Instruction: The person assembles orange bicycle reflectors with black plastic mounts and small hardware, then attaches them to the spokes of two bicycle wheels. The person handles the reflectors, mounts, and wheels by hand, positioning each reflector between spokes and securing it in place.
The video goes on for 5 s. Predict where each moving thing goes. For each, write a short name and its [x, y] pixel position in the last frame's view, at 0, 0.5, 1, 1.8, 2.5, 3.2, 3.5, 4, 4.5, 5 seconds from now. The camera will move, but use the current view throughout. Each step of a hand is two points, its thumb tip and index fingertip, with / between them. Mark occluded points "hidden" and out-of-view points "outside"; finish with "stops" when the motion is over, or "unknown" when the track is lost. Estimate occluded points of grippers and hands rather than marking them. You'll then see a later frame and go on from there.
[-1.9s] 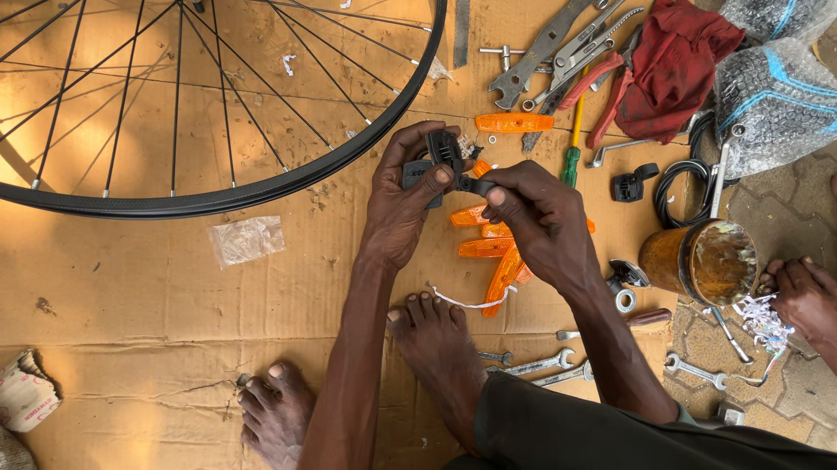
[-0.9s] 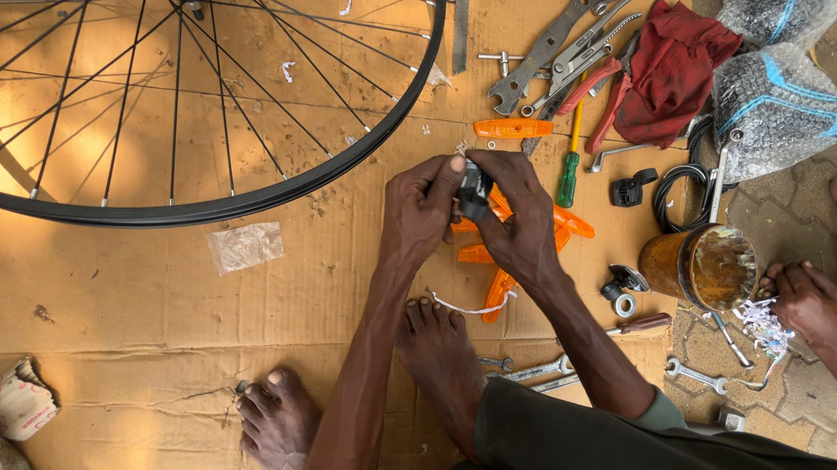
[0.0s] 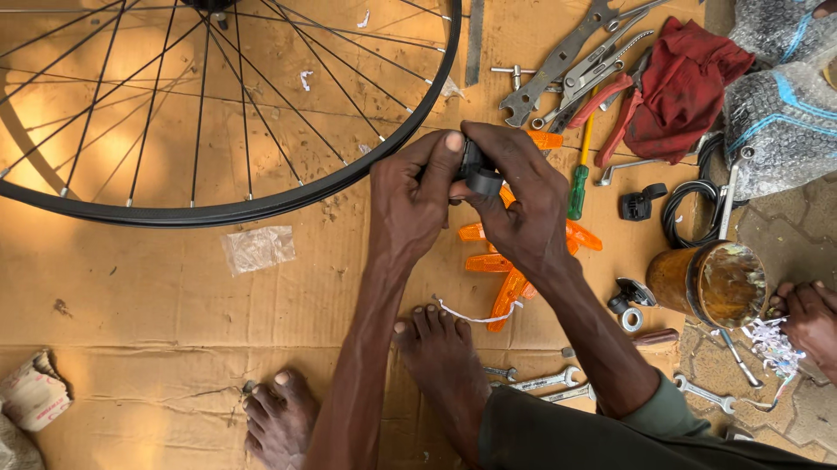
black plastic clamp mount: [484, 180] [523, 167] [570, 210] [629, 264] [611, 251] [569, 178] [507, 171] [481, 185] hidden hidden
black-backed clear reflector: [469, 153] [498, 156] [554, 210] [625, 277] [573, 232] [523, 189] [476, 183] hidden hidden hidden
black-backed red reflector: hidden hidden [448, 197] [447, 197] [430, 187] [456, 200] [456, 200] [450, 198] hidden hidden
black plastic ring mount: hidden hidden [454, 168] [510, 187] hidden hidden hidden hidden hidden hidden
left hand: [454, 136]/[468, 152] [491, 136]/[498, 166] [417, 138]/[465, 136] [436, 172]/[440, 141] [402, 152]/[431, 139] [444, 153]/[480, 150] [458, 151]/[483, 144] [456, 160]/[481, 154] [426, 155]/[445, 181] [422, 167]/[443, 190]
right hand: [450, 188]/[474, 127] [493, 176]/[500, 141] [578, 226]/[597, 195] [508, 209]/[513, 169] [611, 236]/[608, 208] [570, 199]/[565, 179] [500, 189]/[505, 172] [468, 209]/[482, 175] [457, 218]/[459, 195] [461, 226]/[459, 211]

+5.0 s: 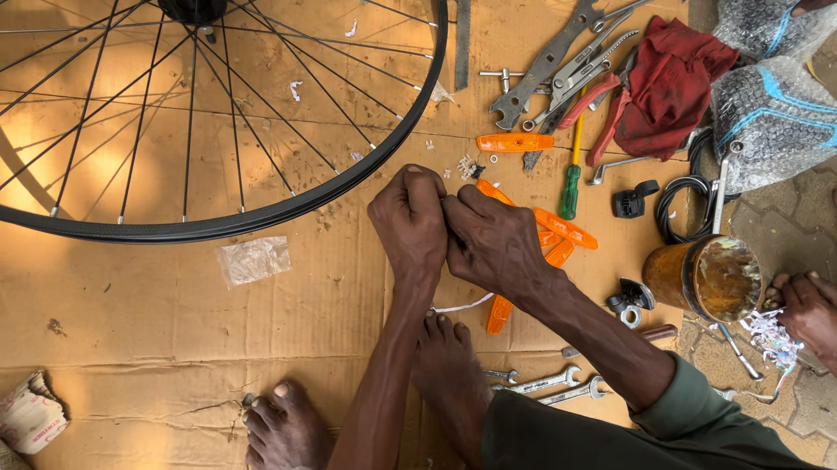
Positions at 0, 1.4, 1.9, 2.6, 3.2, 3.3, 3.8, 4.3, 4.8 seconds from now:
black plastic clamp mount: hidden hidden [587, 279] [616, 232] stops
black-backed red reflector: hidden hidden [414, 201] [420, 191] [434, 214] [439, 213] [460, 199] [458, 206] [496, 238]
black plastic ring mount: hidden hidden hidden [480, 186] [461, 219] [467, 213] [480, 218] [477, 221] [508, 248]
left hand: [414, 173]/[436, 195] [397, 174]/[419, 199] [403, 157]/[426, 159] [406, 178]/[414, 154] [431, 192]/[440, 144] [435, 195]/[448, 137] [450, 168]/[480, 139] [437, 148]/[485, 164] [494, 174]/[526, 188]
right hand: [456, 230]/[453, 216] [423, 236]/[422, 208] [580, 283]/[595, 265] [471, 208]/[470, 173] [453, 238]/[457, 206] [454, 232]/[463, 200] [451, 231]/[474, 160] [443, 239]/[454, 180] [459, 255]/[485, 209]

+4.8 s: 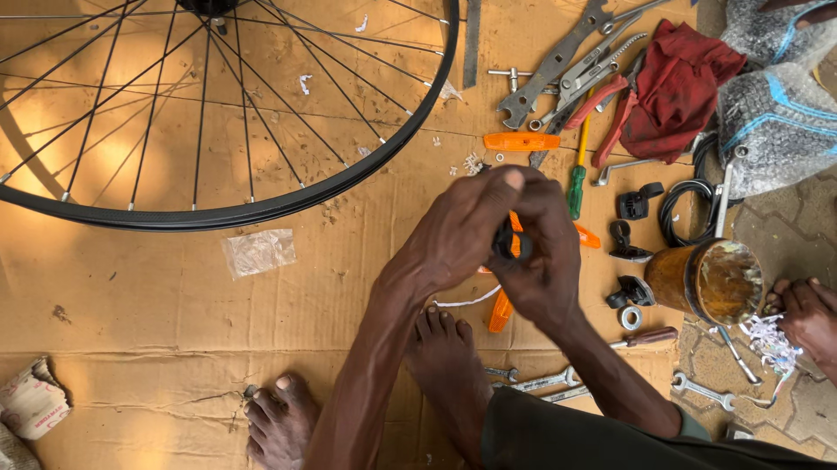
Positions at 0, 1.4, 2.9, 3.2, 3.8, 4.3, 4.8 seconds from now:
black bicycle wheel with disc rotor: [211, 42] outside outside outside outside outside outside
orange spoke reflector: [521, 141] [505, 161] [420, 125] [422, 122] [423, 158] [412, 208] [430, 213]
left hand: [502, 171]/[532, 186] [313, 144]/[241, 109] [366, 132]/[377, 130] [382, 136]/[390, 141] [296, 165]/[195, 128] [242, 139]/[168, 131] [313, 149]/[232, 125]
right hand: [465, 251]/[492, 206] [530, 145]/[531, 127] [475, 122]/[468, 116] [434, 117]/[433, 112] [434, 132]/[423, 105] [409, 178]/[395, 148] [415, 191]/[422, 132]

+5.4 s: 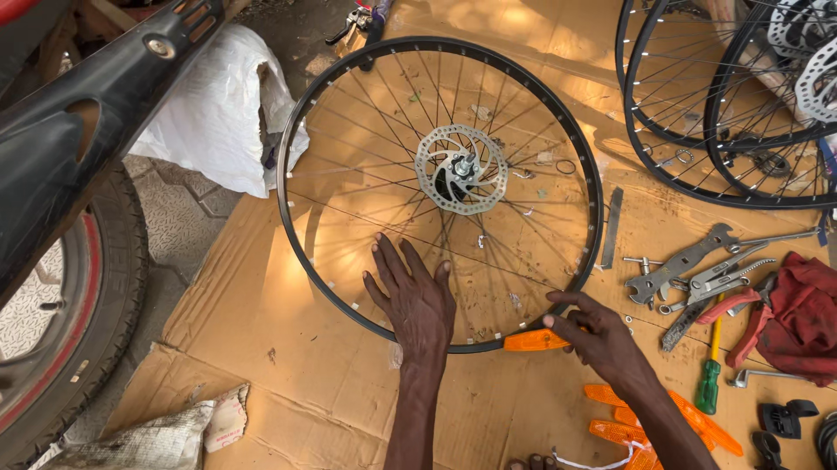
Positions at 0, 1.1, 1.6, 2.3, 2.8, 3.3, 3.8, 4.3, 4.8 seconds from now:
orange spoke reflector: [538, 341] [480, 270] [453, 269] [467, 279] [467, 279] [461, 280] [461, 277] [463, 284] [461, 286]
left hand: [443, 263]/[400, 241] [455, 281]/[433, 263] [446, 266]/[455, 263] [453, 270]/[465, 267] [445, 267]/[468, 268] [446, 262]/[471, 265] [474, 259]/[476, 260] [476, 266]/[479, 269] [475, 268]/[475, 271]
right hand: [550, 322]/[549, 306] [500, 285]/[499, 276] [477, 259]/[469, 254] [502, 286]/[509, 286] [487, 289]/[486, 278] [472, 276]/[468, 270] [472, 271]/[456, 254] [472, 280]/[463, 270] [458, 282]/[460, 272]

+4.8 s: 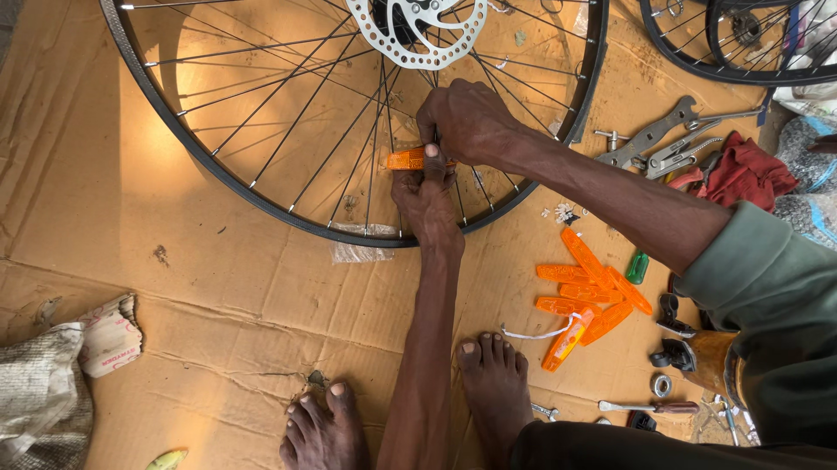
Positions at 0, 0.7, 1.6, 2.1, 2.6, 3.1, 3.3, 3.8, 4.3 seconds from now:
black bicycle wheel with disc rotor: [392, 33] [392, 33] [386, 43] [383, 47] outside [392, 4] stops
orange spoke reflector: [413, 159] [431, 161] outside stops
orange spoke reflector: [564, 273] [564, 273] [564, 273] [564, 273] [555, 272] [538, 158] [482, 135] [404, 136] [418, 159]
left hand: [433, 138]/[430, 141] [311, 159]/[267, 170] unknown
right hand: [415, 156]/[418, 143] [430, 269]/[424, 129] [558, 200]/[550, 185] [601, 206]/[611, 198] [541, 279]/[547, 255] [559, 170]/[557, 159] [505, 161]/[503, 147] [434, 133]/[427, 125] [477, 158]/[483, 151]

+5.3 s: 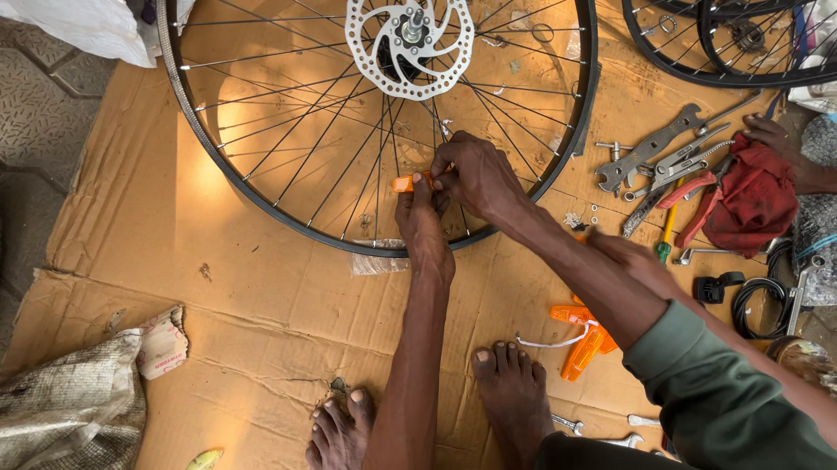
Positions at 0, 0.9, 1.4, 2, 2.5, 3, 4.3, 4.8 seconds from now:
black bicycle wheel with disc rotor: [395, 52] [395, 52] [395, 52] [395, 52] [398, 47] [410, 46] outside outside
orange spoke reflector: [416, 183] [421, 184] [419, 185] [434, 183] [424, 214] [441, 192] [441, 192] hidden
left hand: [417, 158]/[433, 166] [441, 164]/[435, 164] [438, 173]/[431, 166] [365, 192]/[358, 197] [305, 195]/[274, 204] [283, 146]/[252, 150] outside unknown
right hand: [438, 179]/[436, 169] [432, 179]/[435, 171] [426, 183]/[436, 174] [438, 268]/[433, 165] [438, 269]/[435, 205] [478, 236]/[506, 167] [421, 168]/[414, 141] outside

